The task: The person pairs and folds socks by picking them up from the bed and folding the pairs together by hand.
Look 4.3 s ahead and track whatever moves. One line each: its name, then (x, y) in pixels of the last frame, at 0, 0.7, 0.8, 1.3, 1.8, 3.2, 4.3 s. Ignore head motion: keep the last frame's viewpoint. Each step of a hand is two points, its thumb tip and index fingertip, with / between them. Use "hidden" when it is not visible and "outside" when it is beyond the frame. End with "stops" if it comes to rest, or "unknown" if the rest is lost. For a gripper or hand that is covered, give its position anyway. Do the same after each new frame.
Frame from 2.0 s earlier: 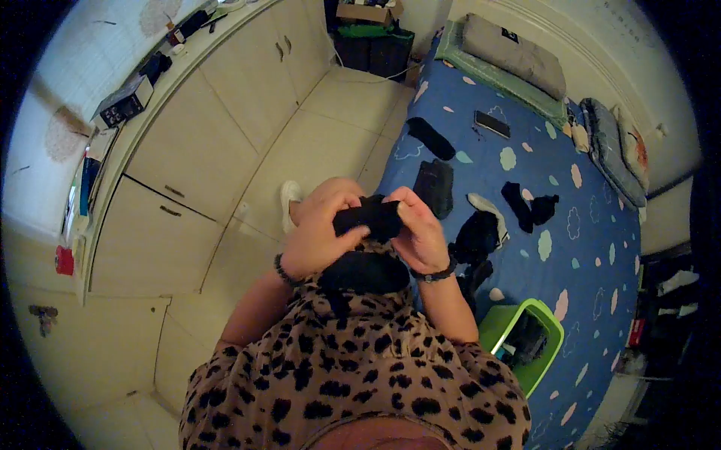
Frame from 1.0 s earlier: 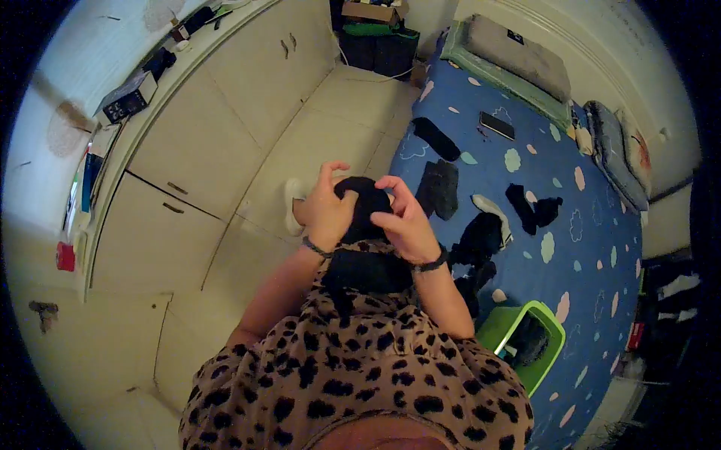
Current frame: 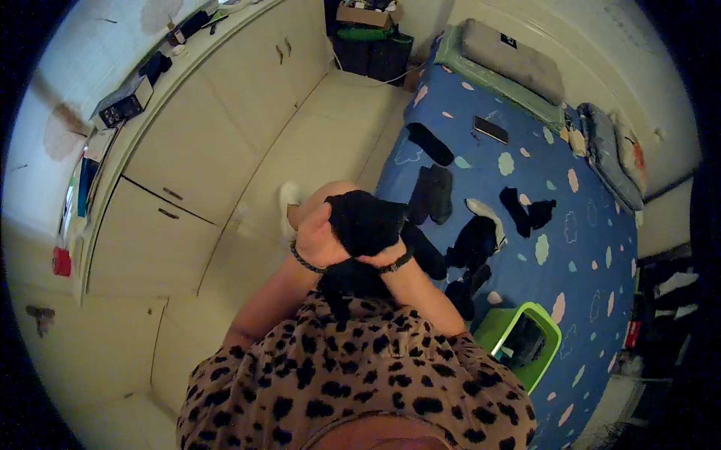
black sock: (365, 222) (366, 213) (366, 210) (355, 202) (345, 192) (329, 182) (317, 140)
black ankle sock: (429, 143) (429, 143) (429, 143) (429, 143) (429, 143) (429, 143) (367, 113)
left hand: (323, 204)/(365, 194) (326, 195)/(377, 188) (325, 194)/(376, 185) (341, 211)/(363, 204) (330, 190)/(353, 178) (322, 174)/(344, 171) (302, 133)/(320, 130)
right hand: (343, 219)/(337, 203) (408, 199)/(413, 187) (417, 199)/(421, 190) (387, 200)/(388, 199) (389, 188)/(390, 173) (397, 173)/(399, 168) (373, 103)/(374, 107)

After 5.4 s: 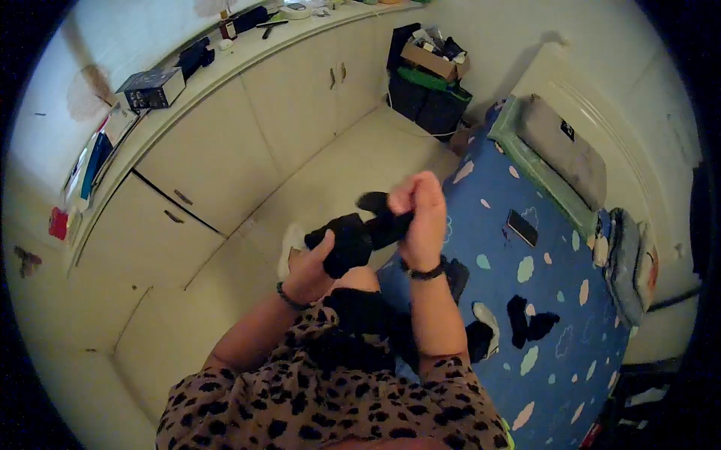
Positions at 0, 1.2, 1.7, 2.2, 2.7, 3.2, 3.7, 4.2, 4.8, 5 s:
black sock: (341, 243) (338, 231) (337, 232) (327, 236) (326, 234) (314, 235) (305, 234) (290, 214) (310, 198) (307, 194)
black ankle sock: (385, 220) (387, 224) (413, 215) (408, 178) (389, 193) (408, 186) (302, 199) (382, 212) (537, 103) (343, 217)
left hand: (330, 231)/(351, 225) (338, 222)/(355, 216) (349, 250)/(358, 229) (328, 246)/(341, 233) (332, 254)/(342, 237) (291, 232)/(329, 214) (291, 221)/(320, 210) (279, 197)/(304, 188) (293, 186)/(320, 178) (288, 183)/(313, 172)
right hand: (407, 183)/(398, 196) (413, 197)/(403, 206) (400, 230)/(403, 217) (388, 197)/(382, 186) (386, 202)/(375, 183) (409, 192)/(401, 173) (352, 202)/(342, 188) (389, 207)/(381, 194) (484, 155)/(486, 142) (394, 208)/(389, 199)

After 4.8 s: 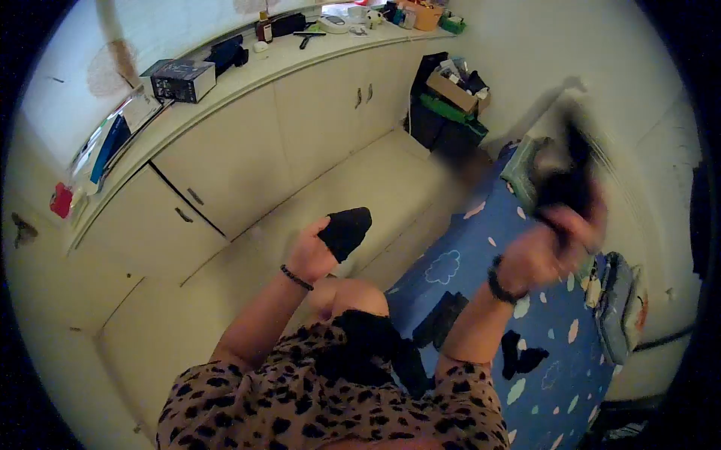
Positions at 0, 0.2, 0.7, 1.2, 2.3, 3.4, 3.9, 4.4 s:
black sock: (345, 231) (343, 226) (336, 204) (358, 179) (363, 240) (359, 209) (354, 219) (374, 264)
black ankle sock: (569, 180) (369, 248) (371, 265) (384, 256) (489, 274) (532, 245) (499, 253) (494, 275)
left hand: (329, 217)/(356, 212) (326, 213)/(350, 205) (299, 197)/(345, 196) (319, 174)/(357, 174) (334, 215)/(374, 223) (328, 190)/(371, 194) (331, 202)/(363, 201) (359, 261)/(362, 256)
right hand: (522, 225)/(528, 216) (419, 248)/(416, 239) (401, 271)/(401, 268) (379, 265)/(383, 263) (516, 255)/(522, 244) (446, 218)/(454, 198) (486, 259)/(490, 236) (415, 263)/(408, 260)

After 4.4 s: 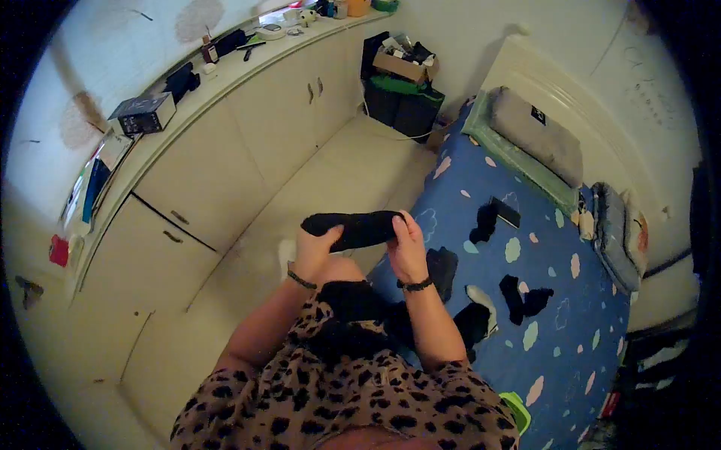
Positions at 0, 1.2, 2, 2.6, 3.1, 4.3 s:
black sock: (354, 228) (334, 342) (300, 374) (321, 349) (356, 338) (349, 350)
left hand: (339, 228)/(341, 224) (322, 325)/(334, 319) (282, 365)/(282, 344) (299, 319)/(302, 322) (333, 330)/(337, 309) (313, 351)/(320, 330)
right hand: (393, 218)/(386, 217) (337, 356)/(346, 345) (318, 380)/(323, 382) (344, 353)/(351, 343) (385, 329)/(387, 329) (396, 339)/(401, 332)

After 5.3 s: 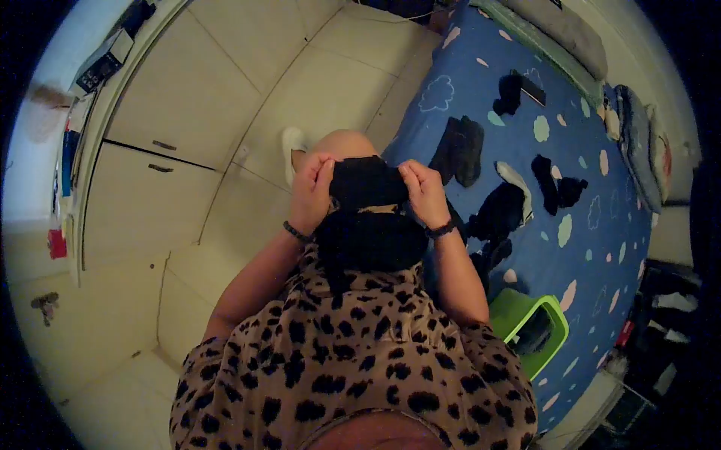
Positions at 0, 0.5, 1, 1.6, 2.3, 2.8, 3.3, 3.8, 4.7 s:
black sock with small logo: (545, 183) (545, 183) (545, 183) (545, 183) (546, 171) (416, 146) (371, 174) (369, 175) (359, 191)
left hand: (328, 162)/(334, 159) (336, 212)/(333, 197) (384, 242)/(381, 207) (363, 232)/(356, 229) (377, 255)/(399, 244) (382, 127)/(411, 125) (361, 159)/(364, 132) (332, 147)/(356, 140) (331, 143)/(367, 155)
right hand: (402, 168)/(402, 171) (414, 214)/(423, 210) (398, 245)/(396, 234) (421, 228)/(424, 231) (542, 184)/(547, 184) (458, 144)/(447, 139) (385, 151)/(379, 129) (413, 139)/(402, 128) (424, 185)/(410, 171)

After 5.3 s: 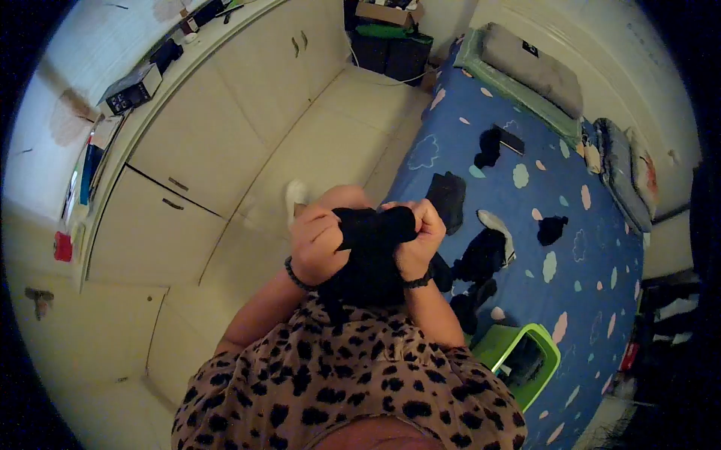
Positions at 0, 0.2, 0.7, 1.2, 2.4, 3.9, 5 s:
black sock with small logo: (374, 227) (363, 224) (338, 226) (329, 236) (324, 227) (387, 229) (398, 247)
left hand: (348, 241)/(338, 239) (339, 227)/(334, 217) (328, 201)/(354, 198) (324, 200)/(353, 209) (350, 199)/(350, 216) (358, 219)/(363, 197) (368, 236)/(386, 232)
right hand: (398, 208)/(412, 227) (390, 208)/(398, 224) (365, 242)/(359, 209) (358, 224)/(340, 213) (336, 269)/(337, 258) (418, 220)/(401, 205) (389, 239)/(379, 215)

